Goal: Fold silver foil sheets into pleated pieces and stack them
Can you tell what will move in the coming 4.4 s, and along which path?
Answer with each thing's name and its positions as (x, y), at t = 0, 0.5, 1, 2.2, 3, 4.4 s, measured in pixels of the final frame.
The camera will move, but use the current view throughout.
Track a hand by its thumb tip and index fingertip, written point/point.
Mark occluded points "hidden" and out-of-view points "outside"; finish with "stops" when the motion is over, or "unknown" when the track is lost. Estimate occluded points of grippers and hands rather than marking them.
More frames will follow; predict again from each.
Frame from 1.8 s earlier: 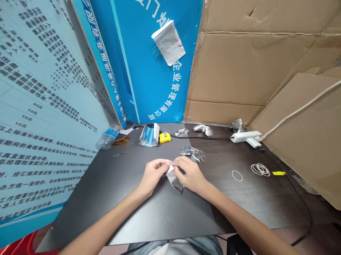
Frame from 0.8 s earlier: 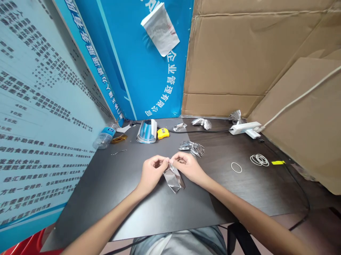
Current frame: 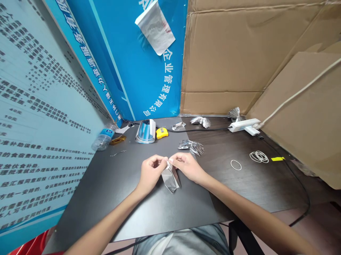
silver foil sheet: (170, 177) (171, 175) (176, 166) (171, 160) (168, 149) (165, 148)
right hand: (169, 160)/(171, 166) (169, 159)/(169, 164) (171, 158)/(170, 158) (176, 166)/(171, 153) (174, 162)/(168, 162) (170, 156)/(174, 152)

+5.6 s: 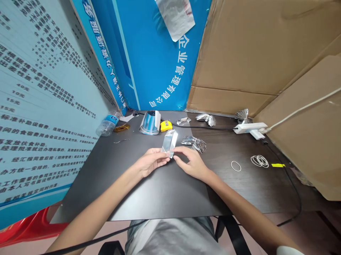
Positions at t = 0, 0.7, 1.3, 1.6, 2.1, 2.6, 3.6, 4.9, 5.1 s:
silver foil sheet: (169, 143) (169, 143) (171, 143) (171, 142) (174, 143) (174, 143) (179, 164) (177, 179) (176, 178)
left hand: (171, 154)/(170, 154) (173, 154)/(171, 154) (173, 154)/(170, 154) (169, 150)/(168, 148) (166, 149)/(160, 144) (165, 145)/(165, 143) (167, 168)/(166, 162) (159, 183)/(169, 179) (158, 183)/(169, 180)
right hand: (176, 158)/(171, 151) (174, 155)/(172, 154) (172, 152)/(179, 150) (175, 152)/(181, 146) (186, 142)/(186, 135) (187, 140)/(185, 140) (193, 168)/(189, 161) (194, 180)/(190, 182) (192, 181)/(185, 183)

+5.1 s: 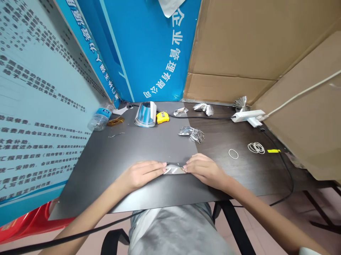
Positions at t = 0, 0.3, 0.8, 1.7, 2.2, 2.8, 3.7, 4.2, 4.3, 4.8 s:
silver foil sheet: (174, 169) (172, 169) (172, 168) (172, 165) (173, 163) (175, 164) (181, 157) (190, 148) (191, 148) (202, 144)
left hand: (156, 174)/(167, 171) (157, 175)/(166, 174) (157, 175)/(168, 173) (163, 172)/(165, 171) (165, 165)/(162, 166) (173, 172)/(168, 170) (180, 158)/(177, 166) (189, 150)/(184, 160) (191, 151)/(186, 159) (188, 142)/(192, 129)
right hand: (191, 170)/(184, 173) (188, 175)/(181, 175) (186, 174)/(182, 174) (185, 168)/(184, 171) (184, 165)/(188, 165) (184, 165)/(184, 160) (187, 160)/(188, 163) (200, 141)/(196, 140) (201, 144)/(198, 142) (210, 149)/(210, 151)

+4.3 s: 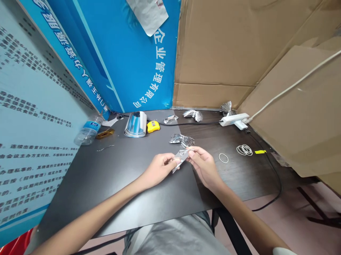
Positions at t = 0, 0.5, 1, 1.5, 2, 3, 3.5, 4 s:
silver foil sheet: (181, 157) (192, 151) (192, 147) (190, 143) (187, 141) hidden hidden hidden
left hand: (180, 160)/(177, 169) (178, 151)/(181, 137) (179, 141)/(184, 138) (180, 140)/(183, 139) (180, 140)/(182, 141) (182, 147)/(185, 143) (179, 152)/(185, 142) (182, 148)/(185, 143)
right hand: (190, 152)/(187, 150) (200, 156)/(201, 158) (199, 155)/(202, 159) (197, 151)/(201, 155) (191, 147)/(194, 149) (191, 146)/(193, 143) (192, 150)/(190, 149) (189, 148)/(190, 149)

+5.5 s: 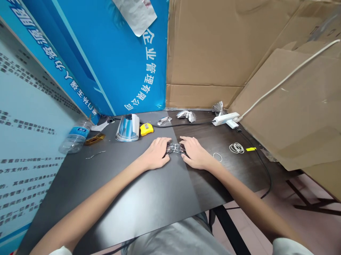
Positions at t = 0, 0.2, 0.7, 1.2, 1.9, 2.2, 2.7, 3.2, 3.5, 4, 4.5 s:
stack of pleated foil pieces: (175, 149) (175, 149) (175, 149) (175, 148) (188, 130) (189, 130) (191, 132) stops
silver foil sheet: hidden hidden hidden hidden hidden (132, 123) (128, 126) (155, 148) (154, 150) (152, 147) (159, 152)
left hand: (167, 154)/(172, 142) (168, 155)/(170, 139) (167, 153)/(171, 149) (174, 153)/(173, 151) (143, 130)/(133, 119) (136, 128)/(131, 121) (131, 128)/(128, 124) (146, 143)/(143, 138) (145, 144)/(142, 141) (145, 147)/(143, 140) (161, 171)/(161, 153)
right hand: (183, 154)/(180, 146) (181, 155)/(179, 150) (180, 152)/(180, 150) (179, 153)/(178, 151) (195, 136)/(196, 133) (194, 137)/(198, 131) (191, 140)/(201, 124) (165, 140)/(158, 138) (163, 147)/(162, 145) (161, 148)/(163, 146) (163, 147)/(163, 142)

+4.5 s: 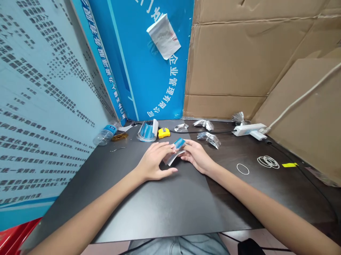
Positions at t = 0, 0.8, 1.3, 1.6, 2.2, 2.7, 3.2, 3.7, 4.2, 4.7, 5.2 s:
silver foil sheet: (175, 151) (180, 157) (180, 165) (177, 167) (177, 166) (177, 167) (176, 166) (174, 163) (174, 162) (174, 159) (173, 158)
left hand: (175, 171)/(177, 152) (180, 157)/(179, 156) (172, 154)/(170, 146) (172, 154)/(170, 150) (170, 152)/(168, 148) (171, 153)/(170, 153) (169, 152)/(168, 152) (167, 150)/(166, 150) (167, 148)/(165, 149) (166, 146)/(164, 148) (164, 146)/(162, 147)
right hand: (179, 146)/(179, 143) (177, 148)/(175, 147) (175, 153)/(182, 159) (173, 154)/(181, 161) (173, 153)/(179, 159) (173, 153)/(179, 160) (177, 150)/(175, 151) (180, 146)/(182, 150) (181, 145)/(180, 147) (178, 147)/(179, 149) (178, 149)/(179, 152)

